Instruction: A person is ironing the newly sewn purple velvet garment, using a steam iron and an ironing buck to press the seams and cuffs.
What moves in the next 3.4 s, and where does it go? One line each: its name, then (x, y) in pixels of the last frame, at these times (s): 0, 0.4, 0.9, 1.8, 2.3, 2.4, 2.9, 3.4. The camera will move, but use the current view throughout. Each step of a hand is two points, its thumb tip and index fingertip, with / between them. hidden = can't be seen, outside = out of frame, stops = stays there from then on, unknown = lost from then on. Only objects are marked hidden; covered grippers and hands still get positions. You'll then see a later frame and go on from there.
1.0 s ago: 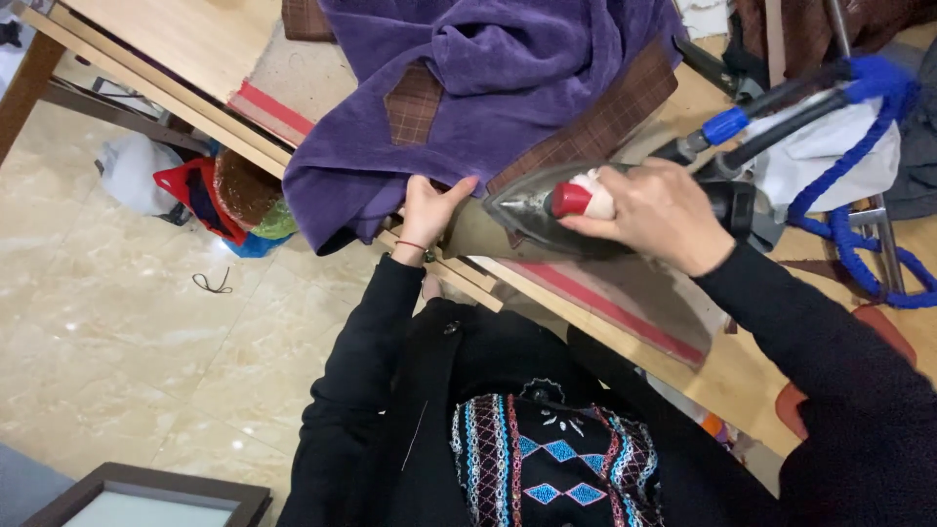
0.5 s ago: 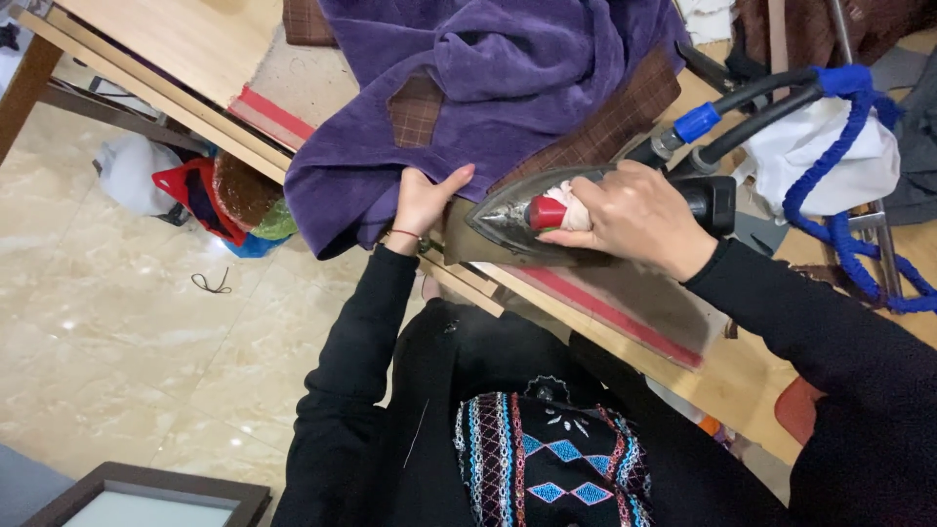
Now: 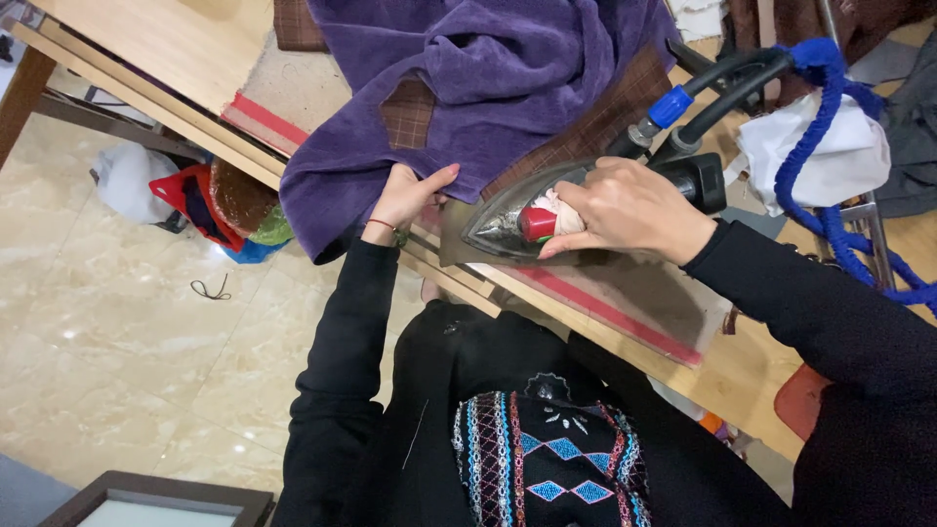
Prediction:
steam iron with red and white handle: (571, 217) (601, 236) (780, 347) (883, 424) stops
purple velvet garment with brown plaid trim: (471, 102) (474, 107) (480, 101) (505, 114) (479, 111) stops
left hand: (455, 175)/(448, 171) (454, 170)/(439, 194) (442, 211)/(447, 194) (489, 191)/(485, 204) (474, 175)/(458, 182) (488, 181)/(472, 181) (499, 185)/(485, 178) (466, 180)/(471, 172)
right hand: (543, 261)/(583, 211) (557, 282)/(597, 234) (770, 347)/(756, 344) (613, 204)/(660, 113) (538, 133)/(545, 114) (525, 168)/(526, 124) (526, 155)/(538, 159) (532, 155)/(542, 162)

